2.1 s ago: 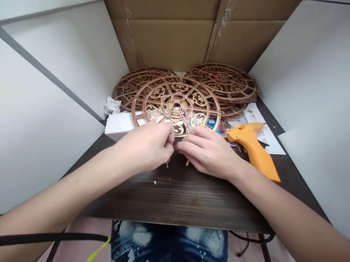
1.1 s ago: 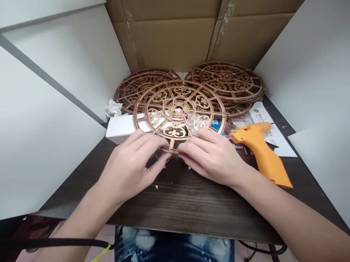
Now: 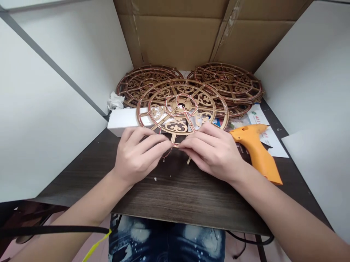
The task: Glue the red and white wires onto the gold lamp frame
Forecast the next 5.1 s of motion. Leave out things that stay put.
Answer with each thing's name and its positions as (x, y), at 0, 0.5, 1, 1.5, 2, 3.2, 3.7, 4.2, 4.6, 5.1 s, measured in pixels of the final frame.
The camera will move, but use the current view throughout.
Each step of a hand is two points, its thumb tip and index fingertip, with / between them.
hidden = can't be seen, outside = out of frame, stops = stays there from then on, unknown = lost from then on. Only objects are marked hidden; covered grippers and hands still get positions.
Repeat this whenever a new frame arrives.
left hand: (163, 145)/(172, 145) (159, 141)/(165, 131) (153, 141)/(161, 140) (155, 138)/(165, 134) (166, 141)/(174, 141) (166, 139)/(159, 143) (169, 143)/(160, 147) (172, 144)/(169, 154) (174, 146)/(168, 155) (175, 146)/(168, 154)
right hand: (183, 148)/(182, 147) (186, 144)/(182, 142) (184, 147)/(190, 144) (187, 145)/(191, 145) (186, 144)/(190, 143) (185, 148)/(190, 146) (181, 150)/(190, 149) stops

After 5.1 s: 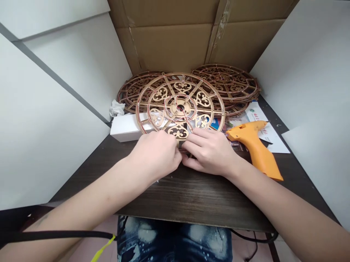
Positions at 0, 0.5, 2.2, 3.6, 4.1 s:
gold lamp frame with red and white wires: (180, 108) (182, 108) (172, 108) (173, 105) (172, 104)
orange hot glue gun: (254, 145) (254, 145) (259, 143) (204, 151) (200, 150)
left hand: (173, 148)/(168, 156) (165, 150)/(167, 140) (156, 145)/(160, 145) (158, 135)/(161, 133) (158, 136)/(162, 134)
right hand: (182, 151)/(188, 151) (181, 146)/(188, 147) (254, 134)/(273, 119) (210, 159)/(192, 155) (208, 161)/(191, 155)

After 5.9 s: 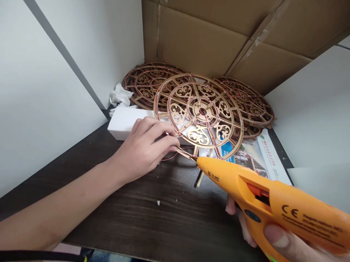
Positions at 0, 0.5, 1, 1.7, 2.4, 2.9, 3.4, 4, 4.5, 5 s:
orange hot glue gun: hidden hidden (278, 214) (288, 202) (285, 217) (281, 239) stops

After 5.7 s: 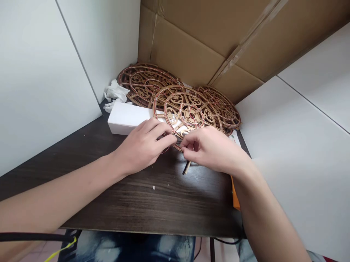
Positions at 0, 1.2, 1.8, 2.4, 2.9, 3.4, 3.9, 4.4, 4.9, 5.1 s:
gold lamp frame with red and white wires: (188, 116) (192, 117) (192, 117) (196, 117) (196, 116) (196, 116) (195, 116) (195, 116) (200, 114) (213, 83)
left hand: (167, 141)/(173, 142) (169, 141)/(172, 142) (170, 141)/(172, 142) (181, 159)/(186, 157) (182, 152)/(185, 148) (180, 148)/(185, 149) (181, 148)/(185, 149) (182, 154)/(188, 149) (178, 144)/(202, 149) (175, 144)/(195, 143)
right hand: (189, 149)/(185, 155) (190, 148)/(187, 151) (196, 159)/(198, 151) (198, 156)/(196, 155) (201, 156)/(201, 157) (201, 156)/(197, 156) (200, 156)/(194, 153) (220, 152)/(225, 161) (216, 138)/(199, 143) (222, 129)/(209, 120)

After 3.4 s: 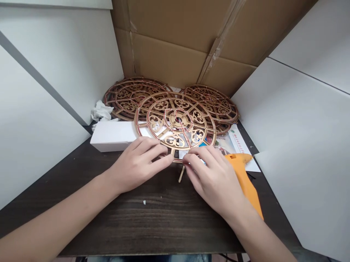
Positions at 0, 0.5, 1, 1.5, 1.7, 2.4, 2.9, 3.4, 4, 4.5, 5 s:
gold lamp frame with red and white wires: (177, 121) (176, 121) (176, 121) (174, 120) (179, 86) (204, 66) (175, 94) (176, 91) (175, 90) (164, 79) (148, 66)
left hand: (165, 157)/(171, 157) (166, 157)/(170, 158) (169, 164)/(174, 157) (154, 156)/(179, 157) (153, 156)/(172, 152) (129, 125)/(127, 117) (153, 149)/(164, 138) (156, 144)/(160, 138) (155, 146)/(159, 140) (154, 144)/(160, 135) (150, 142)/(156, 133)
right hand: (190, 162)/(186, 163) (188, 162)/(182, 160) (205, 156)/(213, 165) (196, 143)/(182, 149) (197, 132)/(187, 124) (229, 127)/(216, 114) (211, 137)/(198, 128) (207, 141)/(194, 127) (208, 139)/(195, 129) (216, 132)/(228, 125) (149, 155)/(153, 158)

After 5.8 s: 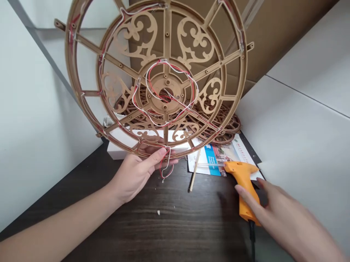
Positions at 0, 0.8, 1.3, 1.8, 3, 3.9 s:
gold lamp frame with red and white wires: (165, 84) (159, 93) (168, 99) (169, 96) (169, 99) (167, 100)
orange hot glue gun: (246, 186) (265, 179) (225, 169) (220, 170) (217, 170) (213, 170)

